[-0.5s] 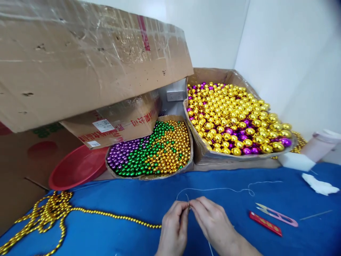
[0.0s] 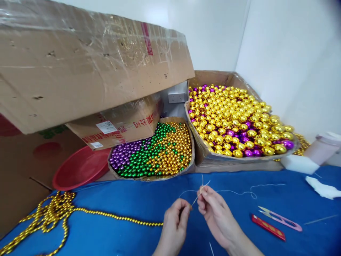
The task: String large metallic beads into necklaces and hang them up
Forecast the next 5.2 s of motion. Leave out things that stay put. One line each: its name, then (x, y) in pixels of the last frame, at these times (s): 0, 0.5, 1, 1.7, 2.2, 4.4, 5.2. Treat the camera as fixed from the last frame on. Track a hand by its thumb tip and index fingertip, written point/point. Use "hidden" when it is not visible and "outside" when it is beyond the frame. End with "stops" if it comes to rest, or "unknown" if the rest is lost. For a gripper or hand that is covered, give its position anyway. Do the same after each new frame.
long gold bead strand: (74, 209) outside (66, 245) (65, 245) (52, 253) hidden (65, 201)
pink thread snips: (281, 219) (281, 219) (281, 219) (281, 219) (281, 219) (283, 214) (192, 186)
left hand: (190, 206)/(191, 214) (179, 217)/(183, 223) (141, 255)/outside outside outside unknown
right hand: (204, 190)/(202, 194) (195, 204)/(184, 199) (221, 238)/(221, 243) (221, 249)/outside (219, 255)/outside (278, 212)/(268, 209) (193, 190)/(194, 185)

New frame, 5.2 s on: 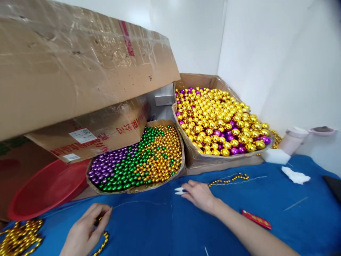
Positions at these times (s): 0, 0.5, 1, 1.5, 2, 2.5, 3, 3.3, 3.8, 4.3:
long gold bead strand: (24, 237) (116, 210) stops
short gold bead strand: (229, 181) (229, 181) (226, 182) (226, 181) (229, 182) (237, 182) (231, 181) (228, 180) stops
pink thread snips: (184, 191) (194, 191) (259, 240) outside outside outside (288, 232) stops
long metal needle: (296, 203) (296, 203) (296, 203) (296, 203) (296, 203) (296, 203) (304, 196) (277, 196) (244, 220) (243, 222)
left hand: (113, 214)/(111, 215) (151, 208)/(152, 204) (264, 254)/outside outside outside (294, 251)/outside (251, 207)/(248, 212) (245, 209)/(242, 214) (245, 223)/(243, 221) (244, 225)/(244, 225)
right hand: (186, 195)/(186, 189) (196, 196)/(195, 195) unknown

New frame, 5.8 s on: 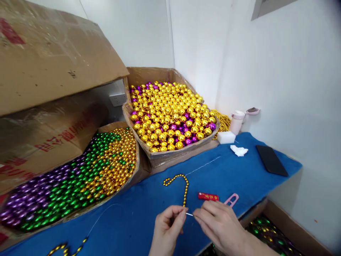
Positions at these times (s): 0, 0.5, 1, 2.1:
short gold bead strand: (182, 176) (180, 177) (178, 183) (198, 178)
long metal needle: (191, 215) (187, 212) (173, 175) (142, 170)
left hand: (186, 212)/(188, 215) (176, 191)/(179, 199) (169, 181)/(170, 189) (113, 209)/(118, 214)
right hand: (200, 218)/(195, 220) (193, 219)/(184, 211) (186, 164)/(181, 163) (150, 176)/(149, 183)

